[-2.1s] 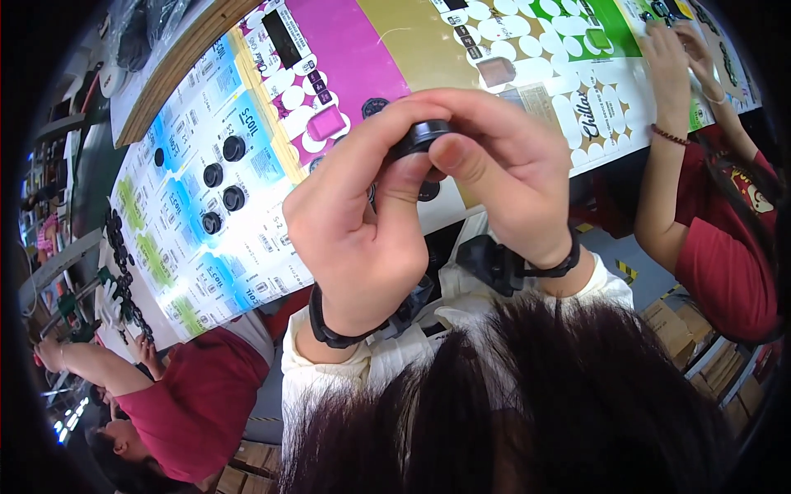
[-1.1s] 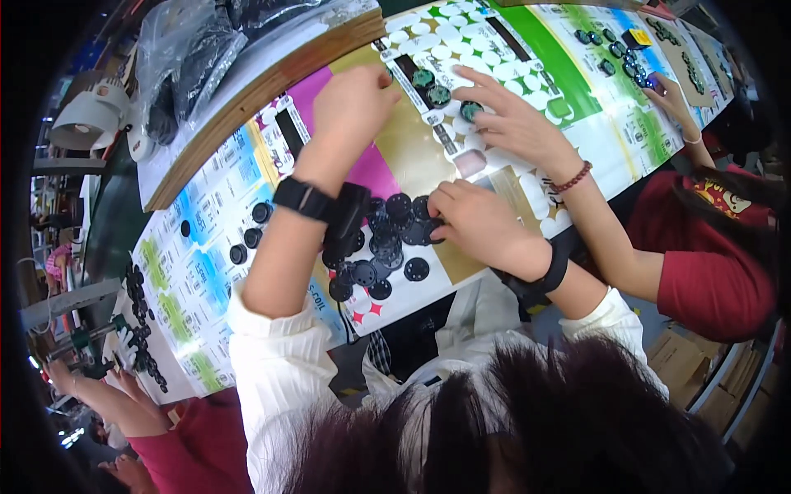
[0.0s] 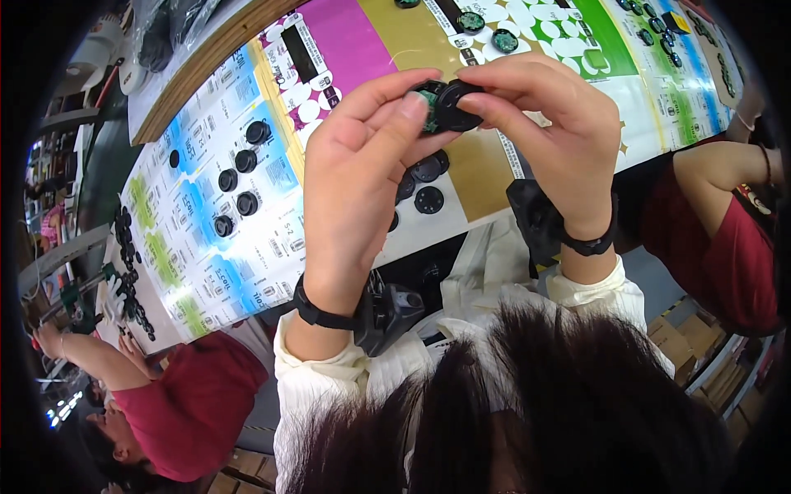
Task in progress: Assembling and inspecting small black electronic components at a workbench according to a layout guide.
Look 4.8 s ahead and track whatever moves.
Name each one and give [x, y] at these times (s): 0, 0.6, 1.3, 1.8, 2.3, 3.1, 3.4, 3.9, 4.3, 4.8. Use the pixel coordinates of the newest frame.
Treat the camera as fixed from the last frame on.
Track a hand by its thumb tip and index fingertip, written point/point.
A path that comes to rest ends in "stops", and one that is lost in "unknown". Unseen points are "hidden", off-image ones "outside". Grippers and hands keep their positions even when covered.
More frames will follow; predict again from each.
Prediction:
black housing with green circuit board: [428, 107] [431, 132] [434, 136] [408, 145] [374, 148] [298, 136] [274, 133] stops
round black cover: [460, 106] [476, 122] [456, 142] [426, 154] hidden hidden hidden hidden hidden hidden
black housing with green circuit board: [470, 21] [470, 21] [470, 21] [470, 21] [470, 21] [464, 29] [470, 47] [426, 122] [442, 153] [449, 162]
round black cover: hidden hidden hidden hidden hidden [511, 114] [525, 86] [472, 112] [478, 157] [469, 169]
left hand: [436, 107]/[435, 81] [394, 128]/[410, 77] [415, 160]/[430, 88] [403, 145]/[401, 102] [369, 154]/[379, 123] [465, 36]/[478, 21] [461, 56]/[470, 47] [422, 123]/[423, 85] [417, 177]/[421, 94] [442, 205]/[435, 104]
right hand: [481, 100]/[470, 71] [475, 175]/[478, 87] [467, 172]/[455, 95] [445, 160]/[431, 106] [446, 159]/[433, 125] [525, 116]/[517, 98] [551, 87]/[538, 63] [470, 149]/[460, 77] [474, 206]/[474, 110] [476, 212]/[469, 116]

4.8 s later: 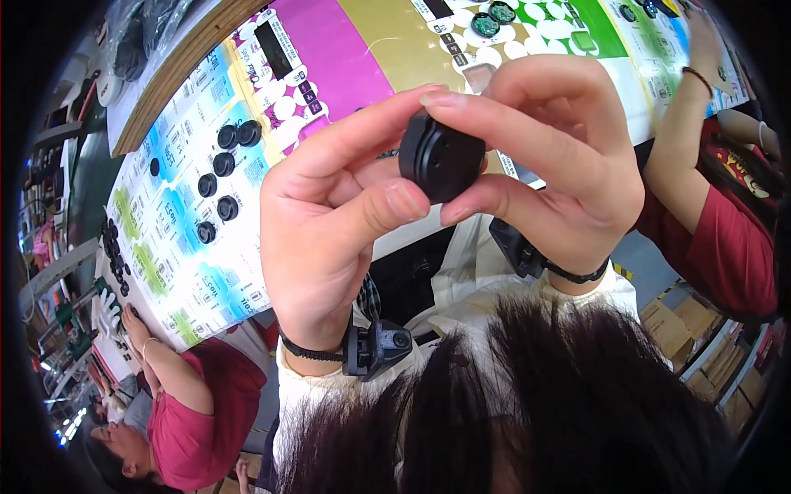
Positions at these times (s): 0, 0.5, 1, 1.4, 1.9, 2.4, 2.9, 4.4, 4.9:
black housing with green circuit board: [424, 152] [397, 156] [394, 144] [261, 104] [259, 106] stops
round black cover: [450, 158] [426, 156] [404, 157] hidden hidden hidden hidden hidden hidden
black housing with green circuit board: outside outside outside outside outside outside [390, 93] [400, 164] [401, 165]
round black cover: hidden hidden hidden hidden [384, 116] [394, 90] [430, 96] [431, 164] [433, 166]
left hand: [418, 201]/[410, 90] [411, 166]/[396, 104] [375, 145]/[382, 111] [251, 113]/[253, 87] [350, 18]/outside outside [398, 102]/[395, 72] [380, 190]/[397, 109] [377, 187]/[400, 108]
right hand: [461, 205]/[445, 98] [434, 182]/[426, 103] [414, 149]/[395, 119] [422, 150]/[405, 126] [411, 145]/[396, 135] [423, 84]/[417, 75] [456, 99]/[435, 64] [475, 192]/[453, 115] [476, 187]/[462, 111]

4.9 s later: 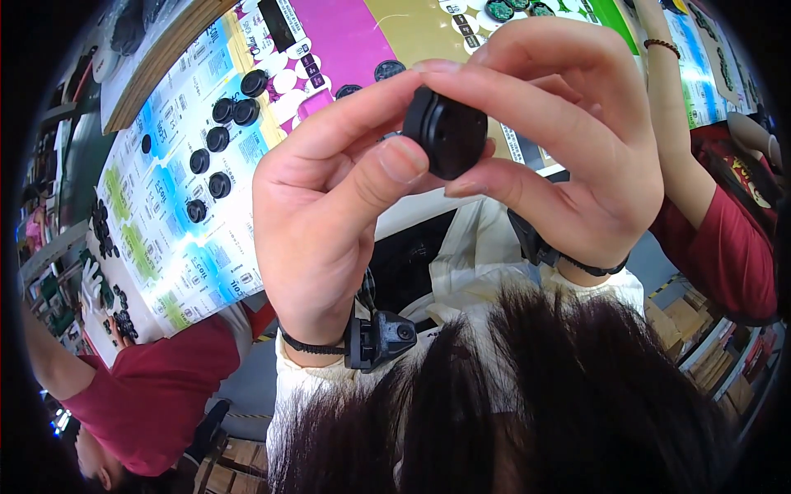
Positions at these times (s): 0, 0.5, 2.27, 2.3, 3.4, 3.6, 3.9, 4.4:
round black cover: [454, 136] [430, 132] hidden hidden hidden hidden hidden hidden
black housing with green circuit board: hidden hidden [503, 14] [504, 12] [446, 130] [454, 139] [456, 147] [432, 122]
round black cover: hidden hidden [565, 62] [561, 62] [489, 152] [485, 151] [486, 155] [454, 134]
left hand: [397, 150]/[418, 74] [420, 133]/[418, 81] [507, 13]/outside [509, 10]/outside [435, 162]/[437, 64] [443, 168]/[443, 72] [449, 182]/[446, 75] [432, 137]/[426, 82]
right hand: [496, 164]/[490, 80] [438, 150]/[417, 82] [564, 88]/[564, 44] [559, 89]/[560, 42] [485, 216]/[494, 103] [476, 236]/[475, 94] [470, 228]/[473, 98] [455, 156]/[464, 83]

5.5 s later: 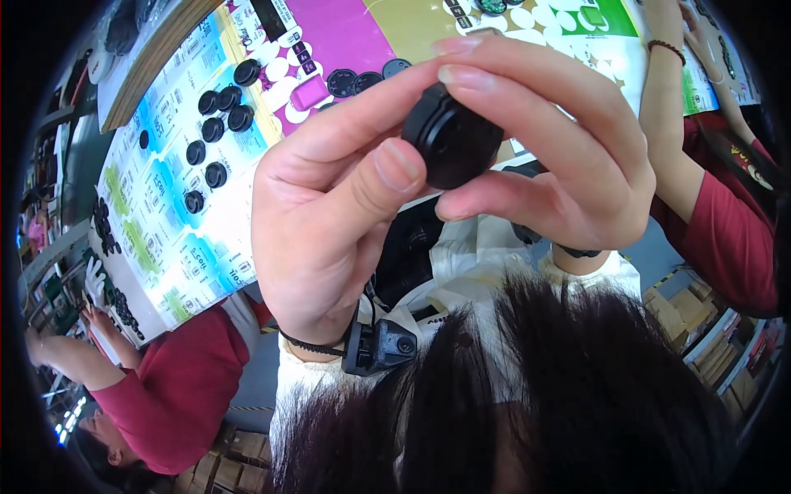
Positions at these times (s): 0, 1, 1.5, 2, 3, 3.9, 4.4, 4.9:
black housing with green circuit board: [435, 128] [443, 110] [205, 187] [210, 187] [219, 187] stops
round black cover: [461, 143] [433, 129] hidden hidden hidden hidden hidden hidden
black housing with green circuit board: hidden [491, 3] [491, 3] [381, 26] [324, 62] [329, 119] [328, 120] [358, 135]
round black cover: hidden hidden hidden hidden [410, 29] [382, 92] [369, 120] [379, 135]
black housing with green circuit board: hidden hidden [500, 3] [407, 12] [383, 40] stops
black housing with green circuit board: hidden hidden outside outside [317, 5] stops
black housing with green circuit board: hidden hidden outside outside hidden [315, 27] stops
left hand: [400, 159]/[423, 66] [417, 126]/[424, 79] [252, 190]/[237, 155] [259, 174]/[235, 127] [346, 68]/[336, 51] [311, 131]/[338, 69] [336, 168]/[341, 55] [325, 182]/[372, 74]
right hand: [466, 204]/[470, 74] [432, 149]/[420, 57] [516, 31]/outside [408, 36]/outside [429, 48]/[402, 14] [403, 120]/[375, 44] [412, 170]/[378, 73] [378, 207]/[321, 93]

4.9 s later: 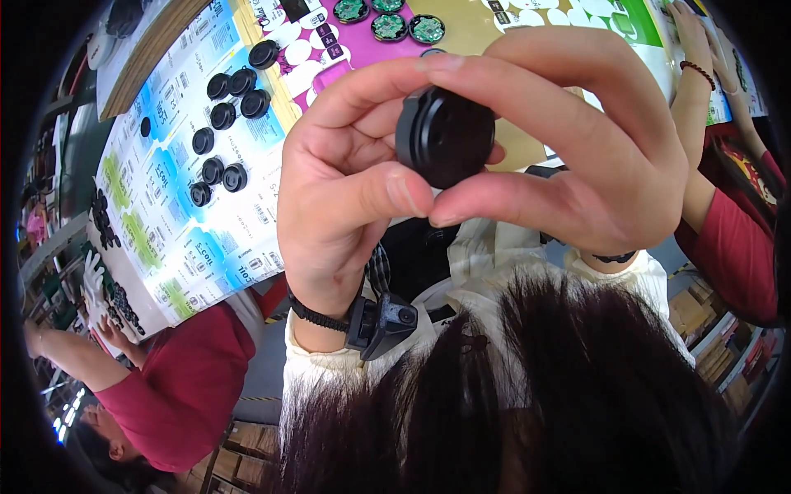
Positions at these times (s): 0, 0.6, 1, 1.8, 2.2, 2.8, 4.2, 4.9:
black housing with green circuit board: [421, 133] [417, 152] [412, 150] [412, 142] hidden hidden hidden [254, 182]
round black cover: [455, 138] [453, 158] [442, 153] [421, 159] hidden hidden hidden hidden
black housing with green circuit board: [426, 28] [426, 28] [426, 28] [426, 28] [426, 28] [432, 16] [510, 153] [484, 133]
round black cover: [429, 65] [429, 65] [429, 65] [429, 65] [434, 64] [443, 55] [531, 124] [506, 136]
left hand: [421, 199]/[426, 65] [426, 217]/[425, 82] [418, 207]/[418, 95] [407, 150]/[415, 117] [284, 163]/[282, 130] [412, 28]/[408, 5] [428, 137]/[439, 26] [459, 160]/[453, 52]
right hand: [439, 217]/[402, 81] [428, 219]/[371, 116] [467, 191]/[429, 102] [425, 157]/[406, 121] [446, 72]/[455, 49] [434, 64]/[465, 47] [504, 159]/[523, 58] [486, 174]/[512, 67]

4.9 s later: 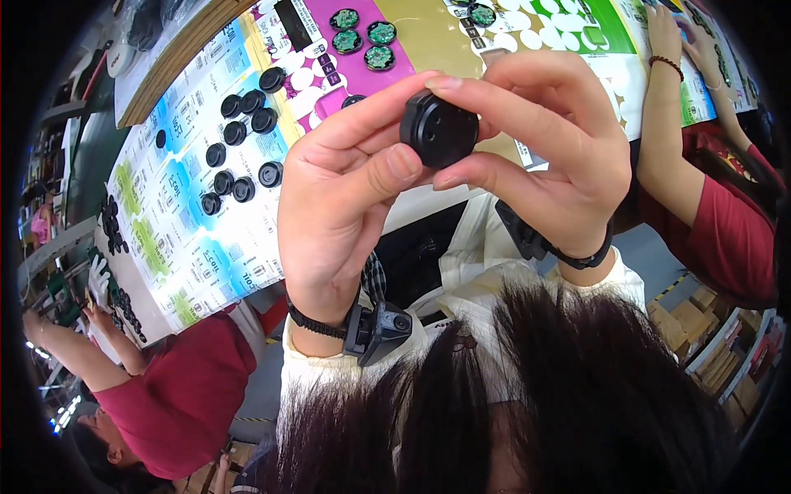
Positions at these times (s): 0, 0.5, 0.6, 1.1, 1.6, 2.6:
left hand: [418, 153]/[423, 77] [420, 158]/[423, 80] [421, 158]/[428, 81] [421, 158]/[431, 81] [423, 151]/[430, 90] [299, 163]/[297, 126]
right hand: [453, 173]/[458, 84] [452, 185]/[457, 86] [452, 185]/[462, 85] [453, 182]/[460, 88] [456, 156]/[454, 93] [444, 111]/[433, 82]

